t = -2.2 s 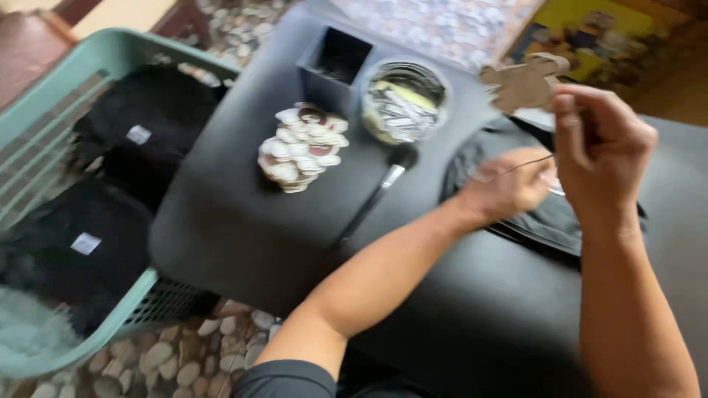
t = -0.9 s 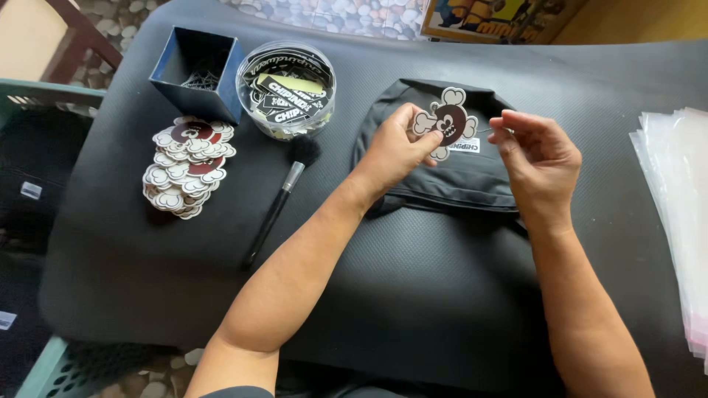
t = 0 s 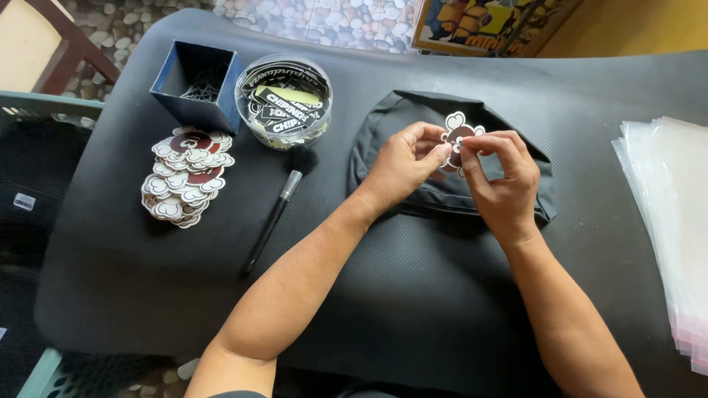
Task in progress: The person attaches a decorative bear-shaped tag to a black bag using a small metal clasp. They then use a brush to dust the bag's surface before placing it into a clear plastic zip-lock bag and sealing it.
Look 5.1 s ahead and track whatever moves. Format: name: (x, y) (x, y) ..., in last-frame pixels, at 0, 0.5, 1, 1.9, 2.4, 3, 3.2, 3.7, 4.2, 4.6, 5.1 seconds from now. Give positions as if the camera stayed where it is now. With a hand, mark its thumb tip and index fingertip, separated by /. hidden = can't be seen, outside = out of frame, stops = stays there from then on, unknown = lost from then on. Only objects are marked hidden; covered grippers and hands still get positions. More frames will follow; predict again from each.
bear-shaped paper tag: (458, 144) (458, 140) (464, 136) (449, 144) (416, 154) (413, 161) (411, 166) stops
thin tag string with clasp: (469, 137) (477, 130) (478, 128) (474, 132) (462, 144) (451, 138) (445, 141) (446, 141) (440, 141) stops
left hand: (449, 146)/(451, 135) (453, 155)/(453, 134) (462, 156)/(460, 137) (441, 136)/(439, 144) (399, 160)/(384, 165) (403, 181)/(392, 181) (397, 177)/(389, 180) (370, 204)/(371, 191) (368, 207)/(366, 196) (375, 202)/(361, 199) (386, 205)/(366, 196)
right hand: (466, 145)/(468, 138) (466, 145)/(467, 144) (467, 145)/(472, 146) (439, 168)/(451, 142) (424, 176)/(419, 167) (401, 180)/(410, 175) (399, 179)/(403, 178) (402, 186)/(400, 191) (393, 189)/(398, 192) (393, 178)/(401, 178) (392, 178)/(399, 179)

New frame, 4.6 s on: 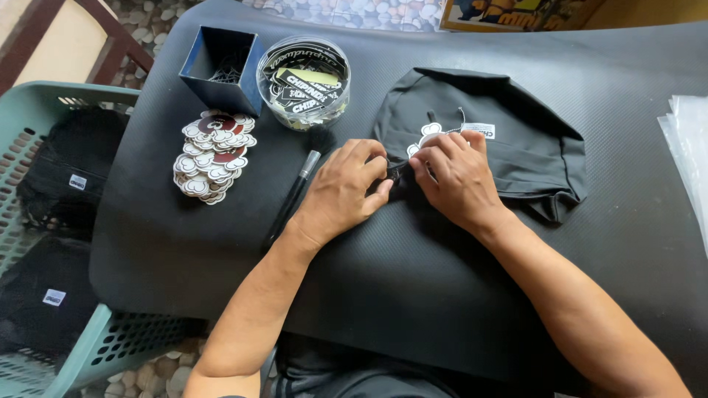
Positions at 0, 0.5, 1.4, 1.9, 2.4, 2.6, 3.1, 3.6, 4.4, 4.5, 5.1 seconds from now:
bear-shaped paper tag: (431, 146) (430, 146) (417, 146) stops
thin tag string with clasp: (461, 118) (460, 120) (445, 125) (441, 126) stops
left hand: (392, 182)/(378, 179) (403, 185)/(383, 176) (386, 168)/(381, 170) (383, 167)/(383, 167) (385, 168)/(383, 168) (385, 168)/(383, 169) (386, 169)/(384, 169) stops
right hand: (411, 158)/(419, 158) (409, 157)/(416, 159) (405, 166)/(402, 164) (404, 173)/(403, 172) (401, 177)/(400, 177) (402, 175)/(400, 174) (399, 177)/(399, 178) (398, 177)/(396, 174) (394, 178)/(396, 175) (393, 178)/(397, 175) (391, 179)/(392, 178)

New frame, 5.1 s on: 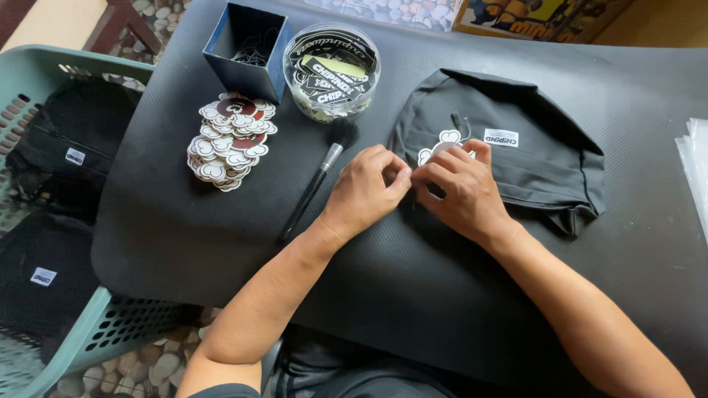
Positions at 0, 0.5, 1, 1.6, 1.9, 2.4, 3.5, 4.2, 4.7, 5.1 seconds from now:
bear-shaped paper tag: (445, 153) (443, 154) (444, 154) (448, 153) (449, 155) (446, 164) (438, 172) (443, 172) stops
thin tag string with clasp: (468, 130) (466, 129) (476, 132) (478, 129) (478, 131) (468, 143) (450, 127) (438, 147) (461, 131) (453, 131)
left hand: (409, 173)/(403, 177) (410, 174)/(406, 175) (404, 180)/(395, 181) (406, 180)/(397, 178) (405, 178)/(394, 176) (409, 173)/(401, 173) (447, 126)/(450, 110) (457, 131)/(448, 100) (449, 141)/(448, 90) (448, 142)/(444, 90)
right hand: (413, 179)/(415, 178) (413, 174)/(416, 181) (411, 178)/(415, 182) (413, 182)/(417, 181) (414, 182)/(418, 177) (479, 143)/(477, 131) (452, 151)/(460, 113) (447, 141)/(456, 119) (455, 133)/(463, 113) (454, 134)/(458, 119)

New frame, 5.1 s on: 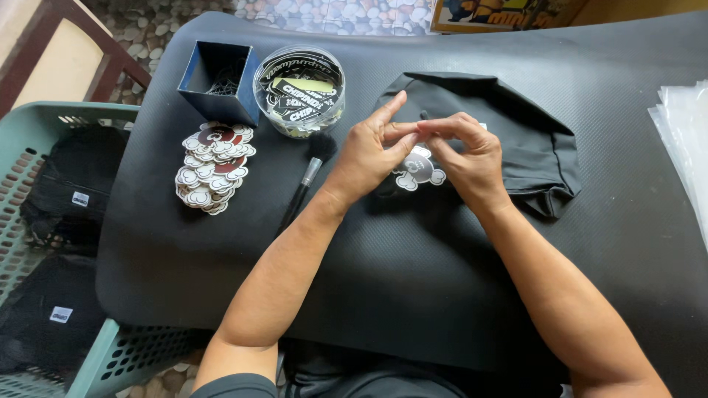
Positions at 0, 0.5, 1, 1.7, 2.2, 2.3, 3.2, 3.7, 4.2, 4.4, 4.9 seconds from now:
left hand: (417, 142)/(407, 93) (421, 136)/(420, 128) (420, 136)/(419, 131) (422, 138)/(421, 135) (419, 137)/(417, 137) (419, 139)/(417, 138) (422, 146)/(420, 146) (430, 146)/(427, 135) (423, 139)/(422, 138) stops
right hand: (420, 134)/(420, 120) (426, 132)/(430, 110) (427, 130)/(435, 103) (426, 133)/(438, 100) (436, 130)/(439, 104) (441, 123)/(441, 102) (429, 136)/(422, 124) (441, 124)/(434, 115) (436, 134)/(426, 126) (437, 144)/(428, 137) (449, 141)/(441, 139)

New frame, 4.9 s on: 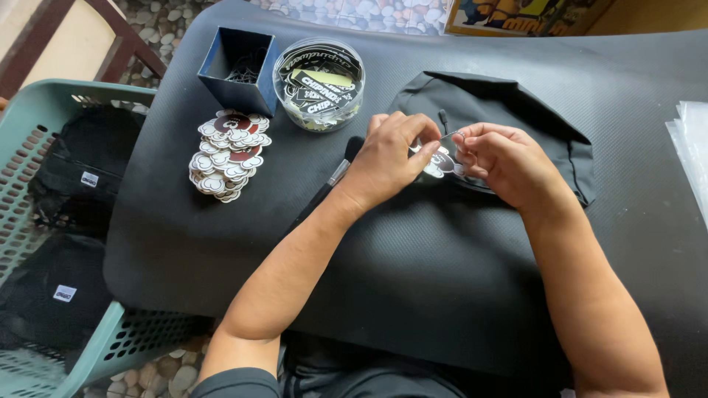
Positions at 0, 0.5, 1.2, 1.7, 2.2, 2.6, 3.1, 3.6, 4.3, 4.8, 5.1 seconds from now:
thin tag string with clasp: (447, 136) (442, 136) (432, 138) (425, 138) (422, 142) (423, 145) (424, 143) (427, 144) (426, 152) stops
left hand: (439, 149)/(437, 141) (429, 141)/(427, 140) (424, 148)/(423, 143) (433, 148)/(420, 145) (427, 149)/(417, 147) (426, 150)/(419, 148) (426, 153)/(420, 152) stops
right hand: (468, 143)/(460, 141) (461, 149)/(450, 145) (437, 153)/(428, 130) (434, 154)/(423, 137) (428, 157)/(421, 140) (428, 160)/(422, 143) (433, 157)/(440, 140) (439, 152)/(439, 139) (438, 150)/(439, 143) (441, 156)/(435, 149) (444, 156)/(433, 147)

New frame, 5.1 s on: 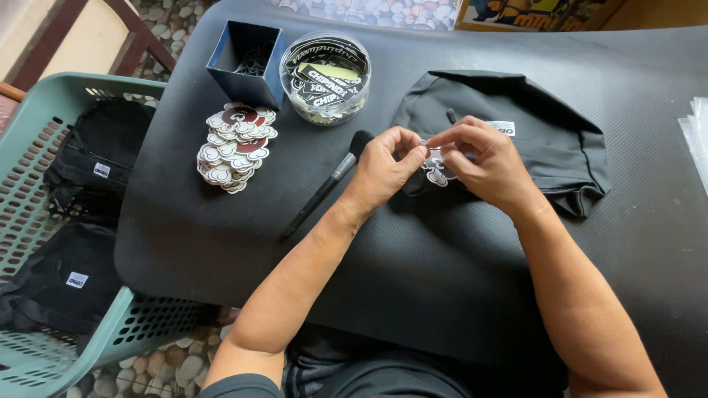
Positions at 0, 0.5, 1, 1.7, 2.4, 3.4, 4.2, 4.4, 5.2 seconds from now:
right hand: (446, 148)/(435, 140) (442, 151)/(434, 142) (431, 155)/(434, 147) (459, 132)/(456, 132) (446, 136)/(448, 131) (431, 151)/(431, 155) (430, 151)/(432, 151) (429, 152)/(433, 150) (433, 156)/(432, 148)

